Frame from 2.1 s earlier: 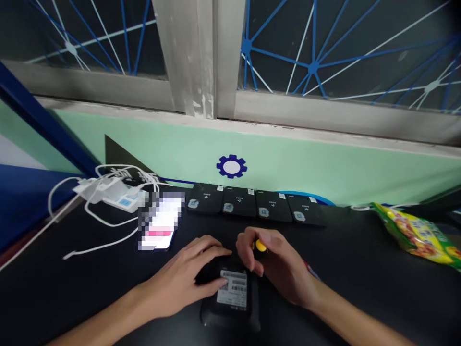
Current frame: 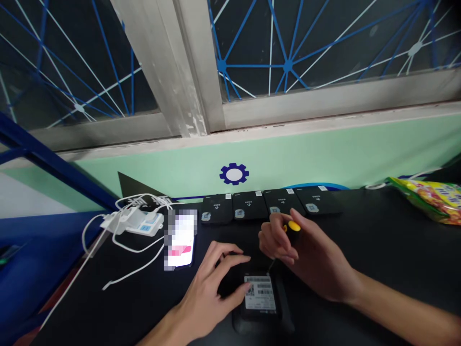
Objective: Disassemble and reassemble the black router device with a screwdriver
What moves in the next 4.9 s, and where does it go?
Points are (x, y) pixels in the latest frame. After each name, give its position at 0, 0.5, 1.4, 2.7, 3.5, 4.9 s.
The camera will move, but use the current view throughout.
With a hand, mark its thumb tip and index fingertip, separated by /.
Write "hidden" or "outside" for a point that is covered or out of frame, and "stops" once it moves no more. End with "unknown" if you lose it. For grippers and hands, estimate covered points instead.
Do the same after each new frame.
black router with white label: (259, 298) (259, 300) (259, 300) (256, 297) (253, 287) (252, 287)
yellow and black screwdriver: (285, 236) (293, 243) (277, 259) (283, 279) (283, 303) (288, 296)
tiny screw: hidden (257, 273) hidden (232, 238) stops
left hand: (242, 279)/(250, 261) (247, 273)/(252, 271) (220, 259)/(238, 237) (252, 337)/(259, 258) (252, 318)/(256, 255) (254, 314)/(265, 272)
right hand: (291, 205)/(293, 252) (301, 217)/(311, 265) (272, 239)/(279, 285) (274, 254)/(290, 307) (284, 321)/(289, 330) (272, 280)/(282, 336)

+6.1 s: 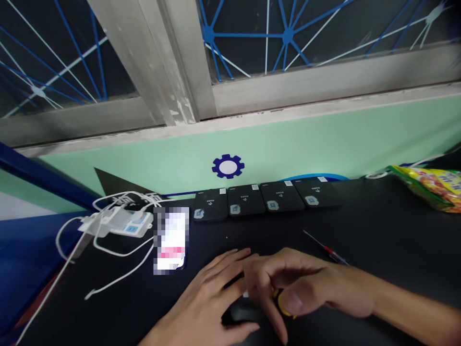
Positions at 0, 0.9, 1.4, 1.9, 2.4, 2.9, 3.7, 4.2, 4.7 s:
black router with white label: (243, 301) (247, 297) (243, 302) (246, 298) (246, 298) (246, 298) (246, 298) (254, 297) (259, 292)
yellow and black screwdriver: (282, 302) (292, 312) (282, 299) (288, 310) (288, 318) (287, 316) (287, 323) (293, 259) (294, 251)
left hand: (248, 321)/(262, 280) (247, 317)/(262, 274) (249, 321)/(260, 282) (245, 317)/(263, 274) (247, 316)/(262, 272) (247, 318)/(263, 274) (247, 316)/(262, 271) (250, 319)/(260, 292) (257, 314)/(267, 313)
right hand: (284, 322)/(284, 324) (275, 284)/outside (296, 334)/(301, 344) (268, 276)/(282, 339) (271, 288)/outside (273, 298)/outside (264, 281)/outside (288, 211)/(303, 277) (299, 205)/(322, 273)

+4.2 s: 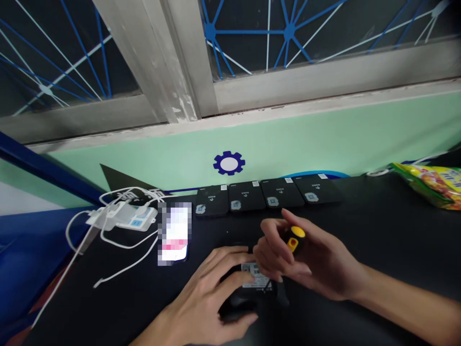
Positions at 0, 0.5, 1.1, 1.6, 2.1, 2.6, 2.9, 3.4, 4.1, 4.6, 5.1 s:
black router with white label: (252, 285) (257, 281) (257, 281) (257, 281) (257, 281) (257, 281) (256, 278) (256, 280) (252, 297) (252, 285) (250, 295)
yellow and black screwdriver: (288, 248) (290, 241) (285, 232) (282, 249) (285, 253) (285, 247) (285, 242) (280, 246) (259, 268) (281, 288) (274, 303)
tiny screw: hidden (254, 287) (238, 258) (223, 234) stops
left hand: (248, 307)/(258, 282) (255, 301)/(264, 300) (226, 264)/(240, 260) (219, 236)/(221, 221) (222, 233)/(222, 210) (220, 240)/(224, 228) (236, 280)/(240, 273) (251, 317)/(251, 259) (257, 322)/(255, 266) (257, 313)/(258, 258) (258, 306)/(262, 294)
right hand: (285, 204)/(297, 264) (295, 198)/(315, 260) (290, 197)/(298, 250) (282, 212)/(284, 271) (286, 212)/(285, 270) (284, 209)/(287, 268) (285, 208)/(288, 265) (291, 207)/(291, 271) (263, 245)/(268, 298) (278, 266)/(293, 319) outside/(272, 304)

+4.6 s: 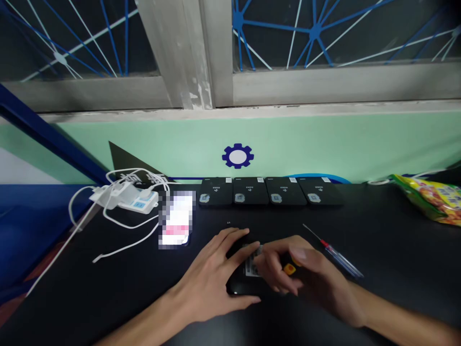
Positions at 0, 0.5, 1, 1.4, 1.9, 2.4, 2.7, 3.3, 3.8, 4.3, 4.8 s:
yellow and black screwdriver: (288, 269) (281, 282) (286, 263) (292, 268) (281, 260) (288, 271) (290, 277) (290, 281) (284, 264) (288, 277) (283, 280)
left hand: (252, 299)/(259, 247) (257, 291)/(262, 279) (258, 293)/(260, 277) (256, 289)/(264, 270) (256, 287)/(264, 274) (256, 291)/(263, 272) (257, 290)/(262, 272) (257, 290)/(261, 271) (258, 294)/(263, 276) (258, 293)/(266, 268) (258, 293)/(263, 273)
right hand: (289, 247)/(297, 299) (286, 321)/(278, 283) (280, 252)/(288, 298) (287, 251)/(289, 293) (279, 247)/(276, 279) (282, 260)/(287, 297) (296, 274)/(280, 284) (293, 276)/(280, 288) (277, 238)/(281, 294) (282, 277)/(284, 310) (296, 287)/(277, 292)

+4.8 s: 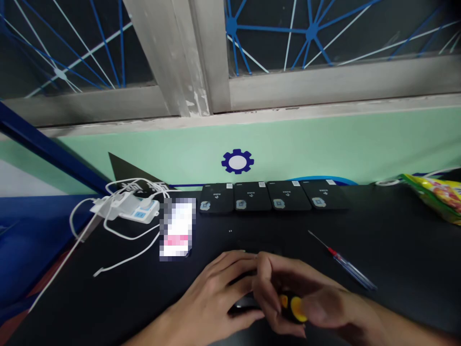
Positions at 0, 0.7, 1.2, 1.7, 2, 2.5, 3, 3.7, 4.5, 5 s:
black router with white label: (249, 288) (253, 281) (254, 281) (253, 285) (254, 281) (254, 282) (259, 281) (261, 277) stops
yellow and black screwdriver: (289, 305) (297, 297) (292, 300) (286, 292) (290, 284) (293, 290) (316, 272) (320, 246) (306, 265) (307, 265)
tiny screw: hidden hidden hidden hidden hidden hidden hidden (266, 281) (237, 241) (229, 233)
left hand: (264, 310)/(268, 288) (262, 309)/(269, 282) (264, 311)/(270, 285) (261, 308)/(269, 284) (262, 308)/(272, 283) (261, 308)/(269, 287) (261, 307)/(269, 283) (249, 287)/(267, 287) (226, 248)/(237, 246) (224, 234)/(229, 225)
right hand: (304, 317)/(283, 317) (284, 258)/(289, 324) (282, 272)/(283, 338) (284, 275)/(269, 295) (287, 249)/(290, 318) (283, 260)/(290, 322) (307, 224)/(323, 300) (322, 201)/(342, 260) (298, 223)/(307, 288) (298, 223)/(305, 288)

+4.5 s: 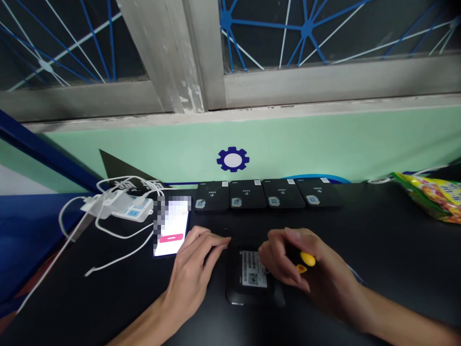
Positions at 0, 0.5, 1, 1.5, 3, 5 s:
black router with white label: (252, 274) (252, 274) (252, 274) (252, 274) (252, 288) (249, 291)
yellow and black screwdriver: (296, 261) (297, 261) (296, 263) (297, 263) (325, 256) (318, 266)
red and clear blue screwdriver: (356, 274) (356, 274) (356, 274) (356, 274) (356, 274) (330, 257)
tiny screw: (230, 239) (223, 231) stops
left hand: (220, 246)/(231, 244) (218, 232)/(223, 224) (217, 230)/(218, 220) (217, 234)/(217, 217) (239, 304)/(259, 263) (242, 302)/(273, 286)
right hand: (290, 220)/(297, 284) (290, 220)/(295, 284) (291, 221)/(293, 286) (291, 223)/(294, 287) (324, 262)/(319, 248) (336, 269)/(331, 263)

